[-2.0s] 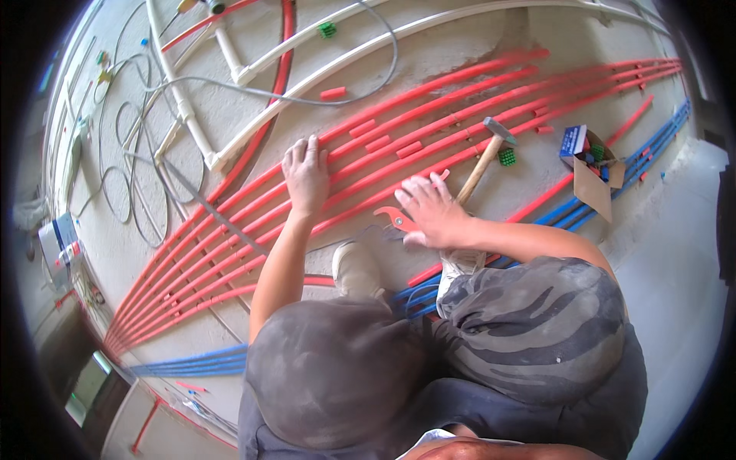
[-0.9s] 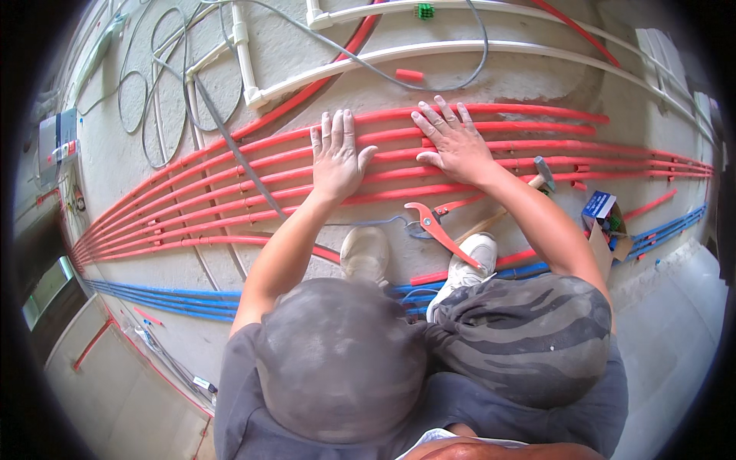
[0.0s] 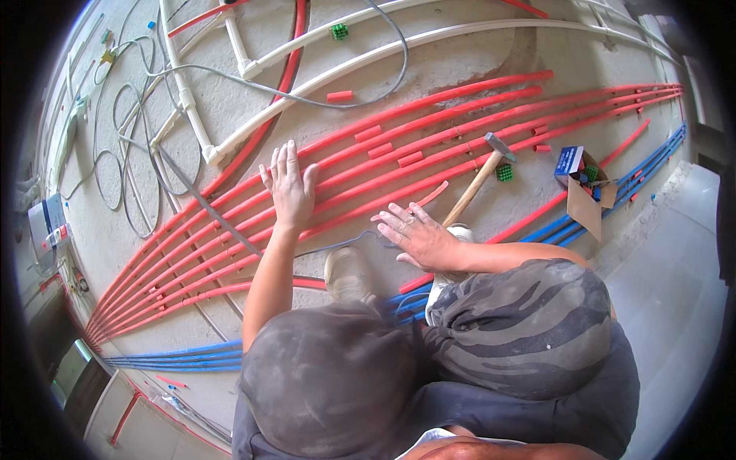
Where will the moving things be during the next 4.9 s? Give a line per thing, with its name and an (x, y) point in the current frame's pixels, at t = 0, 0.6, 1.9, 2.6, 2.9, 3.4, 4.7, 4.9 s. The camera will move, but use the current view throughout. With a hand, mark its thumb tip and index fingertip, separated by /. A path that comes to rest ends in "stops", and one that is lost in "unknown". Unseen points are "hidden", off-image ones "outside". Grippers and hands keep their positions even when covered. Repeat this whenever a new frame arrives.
right hand: (402, 257)/(381, 225) (407, 248)/(386, 218) stops

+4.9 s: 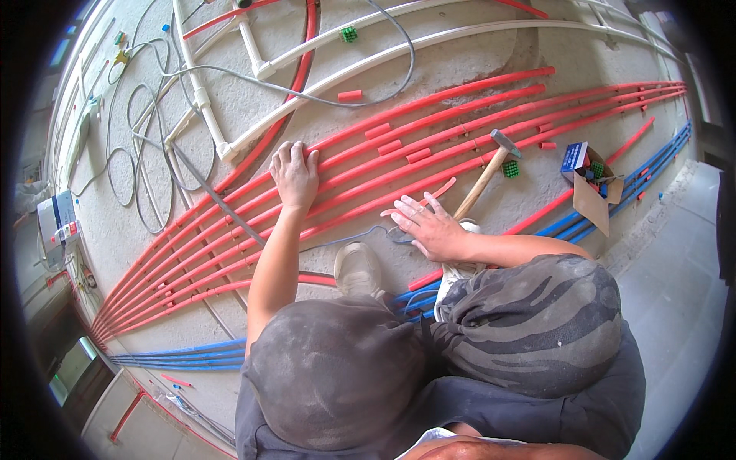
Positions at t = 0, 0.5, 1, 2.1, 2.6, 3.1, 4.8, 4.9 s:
red pipe cutter: (436, 197) (436, 197) (436, 197) (414, 223) (400, 200) (391, 187) (380, 177) (379, 178)
left hand: (315, 152)/(301, 144) (314, 153)/(299, 143) (314, 153)/(299, 142) (317, 156)/(303, 144) (347, 161)/(347, 149) (351, 157)/(345, 149) (360, 157)/(356, 148) (360, 158)/(356, 148)

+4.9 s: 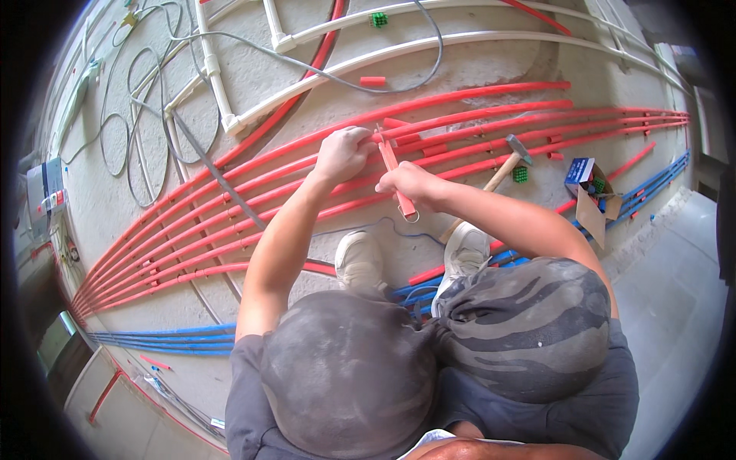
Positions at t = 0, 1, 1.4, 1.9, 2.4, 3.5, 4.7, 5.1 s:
red pipe cutter: (392, 168) (378, 175) (377, 172) (397, 182) (395, 168) (396, 149) (397, 149) (403, 152)
left hand: (373, 145)/(370, 135) (363, 148)/(364, 139) (361, 147)/(359, 136) (350, 146)/(349, 141) (355, 127)/(350, 118) (367, 120)/(367, 116) (371, 121)/(370, 118) (383, 118)/(375, 117)
right hand: (377, 186)/(385, 192) (367, 192)/(380, 200) (356, 182)/(378, 195) (376, 192)/(386, 203) (374, 183)/(384, 189) (366, 151)/(378, 158) (366, 150)/(373, 157) (384, 159)/(391, 170)

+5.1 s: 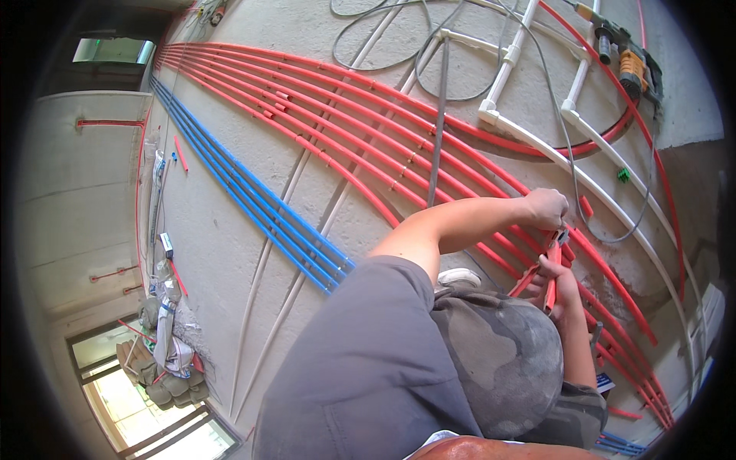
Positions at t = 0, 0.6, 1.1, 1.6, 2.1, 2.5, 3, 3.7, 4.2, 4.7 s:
red pipe cutter: (552, 264) (518, 290) (506, 285) (521, 277) (541, 256) (540, 246) (542, 243) (539, 247) (535, 245) (503, 309)
long red conduit pipe: (454, 144) (467, 150) (470, 153) (457, 142) stops
left hand: (562, 229)/(557, 221) (553, 223)/(548, 217) (555, 221)/(544, 212) (546, 216)/(546, 207) (550, 210)/(547, 209) (548, 212)/(546, 208) (549, 212)/(549, 208) (549, 217)/(547, 210) (541, 214)/(545, 207) (535, 209)/(539, 205)
right hand: (542, 257)/(534, 265) (500, 285)/(504, 297) (488, 284)/(491, 299) (500, 283)/(501, 290) (523, 252)/(526, 259) (528, 237)/(524, 242) (528, 234)/(526, 240) (524, 239)/(523, 250) (523, 233)/(516, 255) (494, 327)/(497, 324)

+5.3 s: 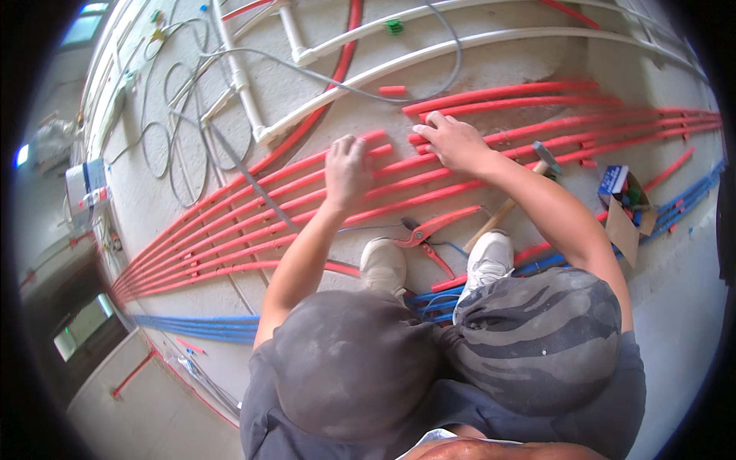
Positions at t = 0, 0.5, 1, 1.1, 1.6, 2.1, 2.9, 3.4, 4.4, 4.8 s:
red conduit length: (501, 93) (501, 93) (501, 93) (501, 93) (501, 93) (505, 93) (546, 65) (535, 59) stops
red conduit length: (519, 102) (519, 102) (519, 102) (519, 102) (519, 102) (521, 102) (554, 75) (551, 68) stops
short red pipe coupling: (419, 138) (420, 145) (420, 134) (418, 133) (400, 161) (382, 170) (444, 152) (430, 186) (437, 186) (416, 170)
short red pipe coupling: (424, 148) (427, 150) (428, 137) (426, 138) (405, 174) (418, 167) hidden hidden (445, 180) (442, 178)
left hand: (370, 162)/(365, 143) (366, 176)/(349, 156) (364, 174)/(349, 157) (363, 171)/(349, 155) (387, 166)/(388, 150) (370, 161)/(372, 159) (439, 180)/(449, 166) (417, 190)/(421, 177) (435, 194)/(434, 179) (416, 174)/(411, 170)
right hand: (429, 146)/(420, 135) (439, 148)/(431, 141) (436, 138)/(434, 131) (433, 137)/(429, 129) (406, 172)/(403, 160) (446, 128)/(435, 110) (500, 74)/(493, 67) (503, 107)/(498, 89) (442, 174)/(440, 167) (443, 170)/(447, 164)

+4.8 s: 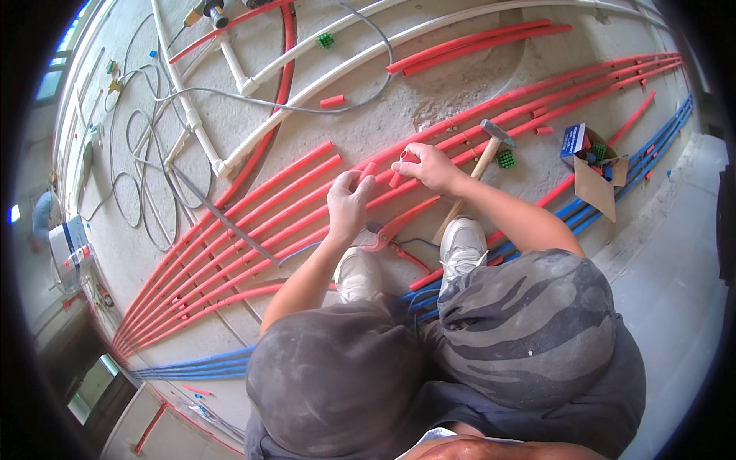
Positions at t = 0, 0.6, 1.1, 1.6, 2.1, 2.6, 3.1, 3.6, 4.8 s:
short red pipe coupling: (397, 177) (416, 166) (399, 163) stops

